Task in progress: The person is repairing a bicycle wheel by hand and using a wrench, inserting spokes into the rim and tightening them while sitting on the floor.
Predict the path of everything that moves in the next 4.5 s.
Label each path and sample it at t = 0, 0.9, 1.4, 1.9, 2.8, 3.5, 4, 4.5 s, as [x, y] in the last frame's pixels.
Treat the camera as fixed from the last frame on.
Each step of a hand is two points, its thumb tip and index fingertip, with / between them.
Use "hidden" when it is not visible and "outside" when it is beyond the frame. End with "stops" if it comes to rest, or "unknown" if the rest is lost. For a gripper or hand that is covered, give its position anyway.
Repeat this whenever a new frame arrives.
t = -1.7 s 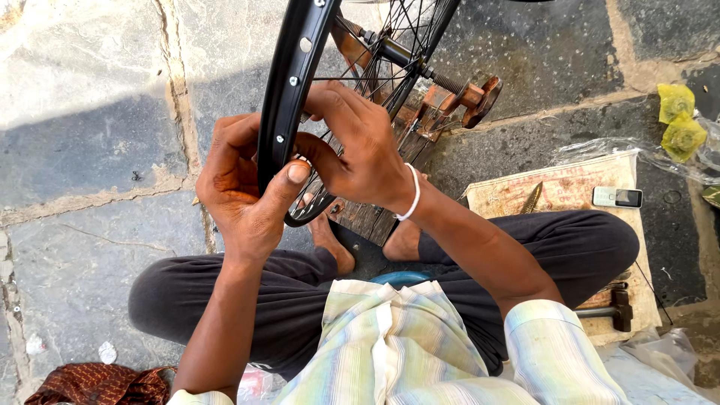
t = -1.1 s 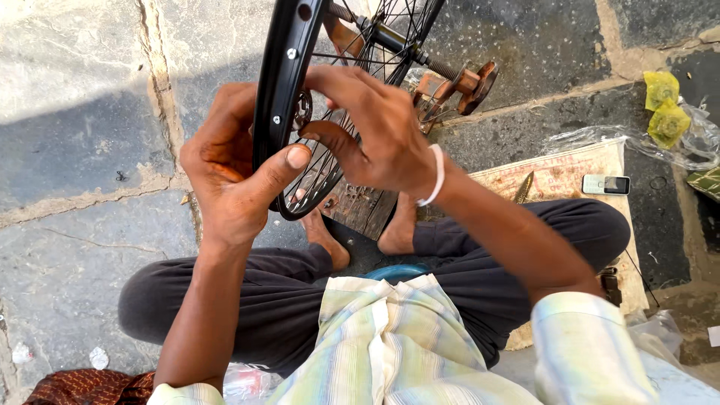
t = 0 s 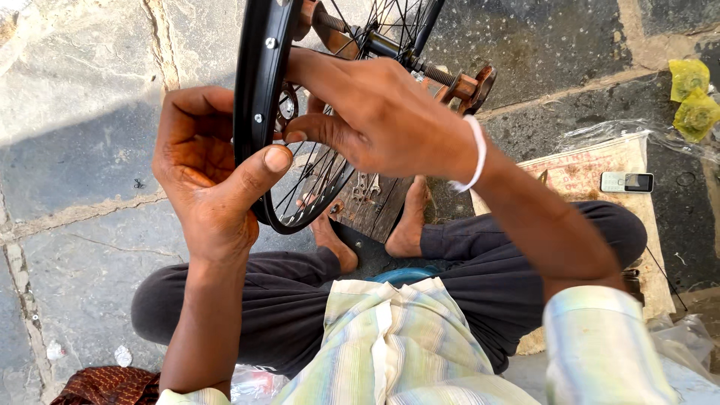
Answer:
black spoked bicycle wheel: [321, 84] [309, 130] [335, 140] [331, 145] [336, 140] [299, 124] [320, 144] [324, 140]
round silver spoke wrench: [287, 105] [409, 149] hidden hidden hidden hidden hidden [364, 187]
left hand: [281, 148]/[239, 113] [205, 198]/[247, 178] [269, 206]/[274, 206] [303, 222]/[301, 216] [329, 216]/[319, 205] [305, 125]/[263, 85] [324, 210]/[308, 197] [303, 236]/[274, 208]
right hand: [290, 131]/[273, 72] [404, 162]/[402, 164] [373, 171]/[395, 193] [370, 169]/[396, 190] [370, 169]/[395, 191] [373, 169]/[395, 188] [366, 170]/[392, 190] [362, 200]/[366, 190]

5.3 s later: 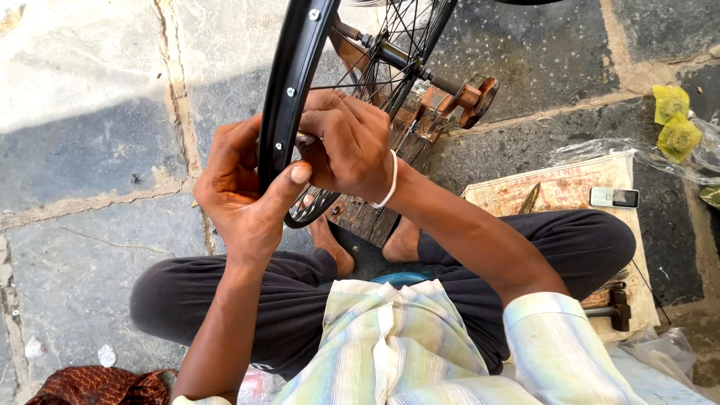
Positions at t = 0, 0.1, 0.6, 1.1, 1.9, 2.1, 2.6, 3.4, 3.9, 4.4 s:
black spoked bicycle wheel: [343, 81] [347, 82] [353, 82] [355, 119] [343, 141] [343, 142] [341, 144] [341, 135] [344, 83] [353, 75]
round silver spoke wrench: [304, 141] [304, 137] [356, 118] [395, 104] hidden hidden hidden [334, 194] hidden hidden
left hand: [304, 168]/[270, 119] [304, 164]/[277, 126] [319, 100]/[274, 25] [283, 161]/[270, 117] [304, 205]/[304, 199] [321, 216]/[316, 198] [330, 206]/[319, 196] [311, 220]/[281, 192] [306, 163]/[273, 107] [311, 154]/[281, 103]
right hand: [279, 146]/[302, 118] [282, 141]/[305, 117] [305, 86]/[325, 57] [386, 121]/[391, 116] [368, 169]/[392, 192] [368, 169]/[392, 193] [368, 169]/[392, 193] [340, 209]/[343, 193] [290, 136]/[289, 91] [293, 120]/[305, 76]

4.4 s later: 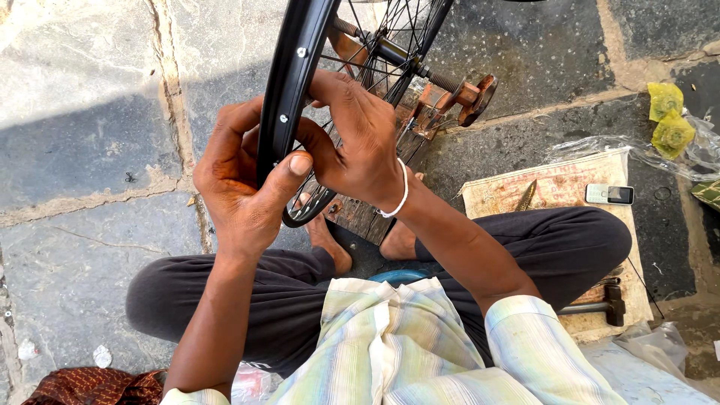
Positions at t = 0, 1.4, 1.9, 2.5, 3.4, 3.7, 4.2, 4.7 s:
black spoked bicycle wheel: [347, 79] [337, 121] [329, 142] [321, 155] [321, 149] [323, 147] [321, 136] [325, 131]
left hand: [306, 158]/[275, 107] [233, 176]/[250, 147] [231, 192]/[239, 191] [285, 204]/[288, 204] [324, 212]/[311, 196] [323, 212]/[309, 198] [282, 207]/[266, 204] [301, 139]/[280, 124]
right hand: [287, 124]/[300, 80] [420, 120]/[417, 112] [360, 174]/[380, 194] [362, 171]/[383, 196] stops

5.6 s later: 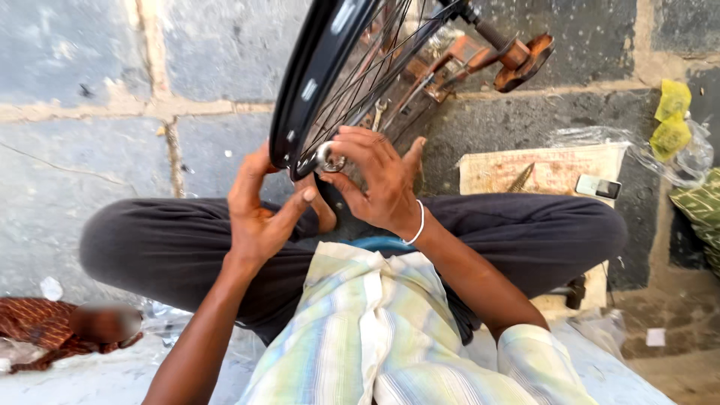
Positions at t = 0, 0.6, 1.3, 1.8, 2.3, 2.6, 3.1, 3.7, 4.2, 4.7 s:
black spoked bicycle wheel: [354, 73] [415, 16] [399, 76] [391, 104] [485, 23] [485, 23] [485, 23] [485, 23] [478, 28] [477, 30]
round silver spoke wrench: [330, 156] hidden hidden [490, 122] [433, 181] [441, 175] [431, 176] [355, 190] [332, 204] [332, 204]
left hand: [309, 187]/[279, 143] [337, 93]/[306, 26] unknown
right hand: [330, 175]/[339, 150] [321, 47]/[343, 10] outside [473, 144]/[484, 131] [435, 184]/[435, 185] [442, 176]/[442, 179] [434, 177]/[433, 180] [355, 197]/[351, 190] [310, 214]/[325, 189] [314, 210]/[324, 189]

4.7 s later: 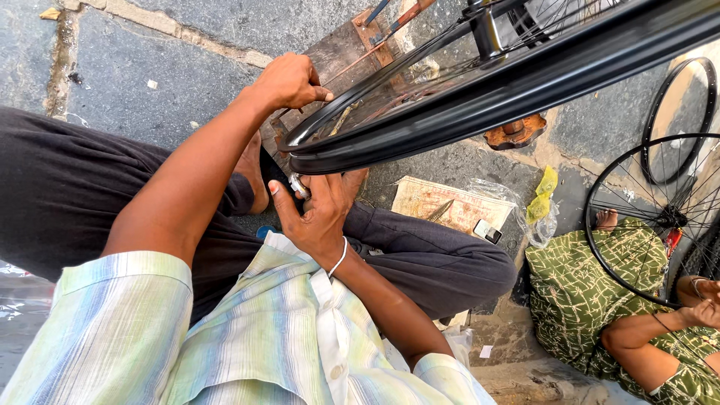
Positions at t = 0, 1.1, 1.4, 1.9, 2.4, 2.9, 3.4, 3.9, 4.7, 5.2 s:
black spoked bicycle wheel: [478, 77] [474, 82] [474, 80] [459, 85] [431, 83] [383, 65] [453, 95] [549, 142] [483, 135] [467, 99]
round silver spoke wrench: [298, 186] [303, 178] [339, 208] [314, 197] [344, 171] [364, 153] [395, 143] [462, 122] [539, 125] [324, 199]
left hand: [332, 99]/[313, 92] [330, 100]/[310, 92] [330, 101]/[313, 89] [329, 99]/[311, 90] [327, 99]/[312, 88] [323, 54]/[315, 53] [326, 175]/[315, 118] [459, 144]/[433, 117] outside [304, 76]/[296, 71]
right hand: [273, 184]/[295, 165] [284, 154]/[289, 159] [307, 188]/[332, 206] [300, 173]/[322, 193] [294, 162]/[304, 165] [353, 163]/[361, 158] [356, 187]/[377, 146] [431, 132]/[473, 115] [533, 147]/[507, 124] [323, 205]/[332, 192]

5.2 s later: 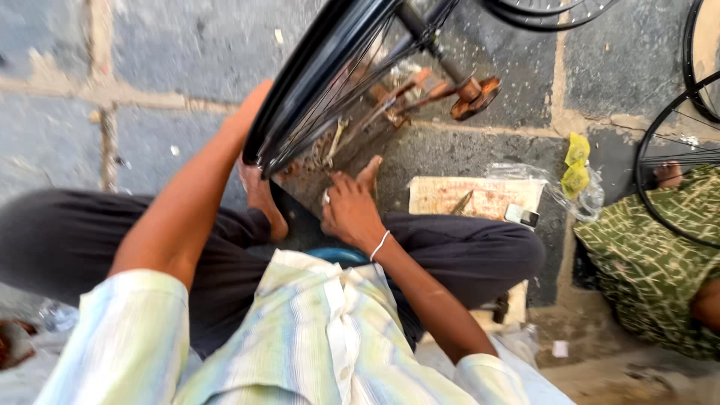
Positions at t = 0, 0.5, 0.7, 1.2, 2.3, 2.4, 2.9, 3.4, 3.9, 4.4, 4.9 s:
black spoked bicycle wheel: [343, 73] [343, 73] [343, 73] [343, 73] [357, 41] [363, 41] [389, 44] [359, 41] [359, 48] [393, 66] [349, 66]
round silver spoke wrench: [326, 198] [359, 191] [356, 194] [353, 191] [287, 186] [286, 186] [293, 183] [287, 190] [282, 196] [321, 168] [350, 147]
left hand: [293, 98]/[286, 97] [317, 115]/[303, 107] [320, 114]/[302, 109] [321, 109]/[299, 109] [319, 112]/[303, 107] [319, 112]/[304, 107] [317, 111]/[297, 111] [315, 114]/[301, 106] [313, 114]/[299, 107] [312, 114]/[298, 108] [304, 106]/[298, 100]
right hand: [326, 204]/[333, 190] [355, 195]/[360, 194] [354, 196]/[358, 193] [349, 194]/[355, 193] [265, 188]/[277, 167] [266, 181]/[275, 167] [280, 169]/[281, 158] [262, 179]/[284, 186] [256, 183]/[285, 202] [283, 179]/[289, 171] [339, 154]/[348, 150]

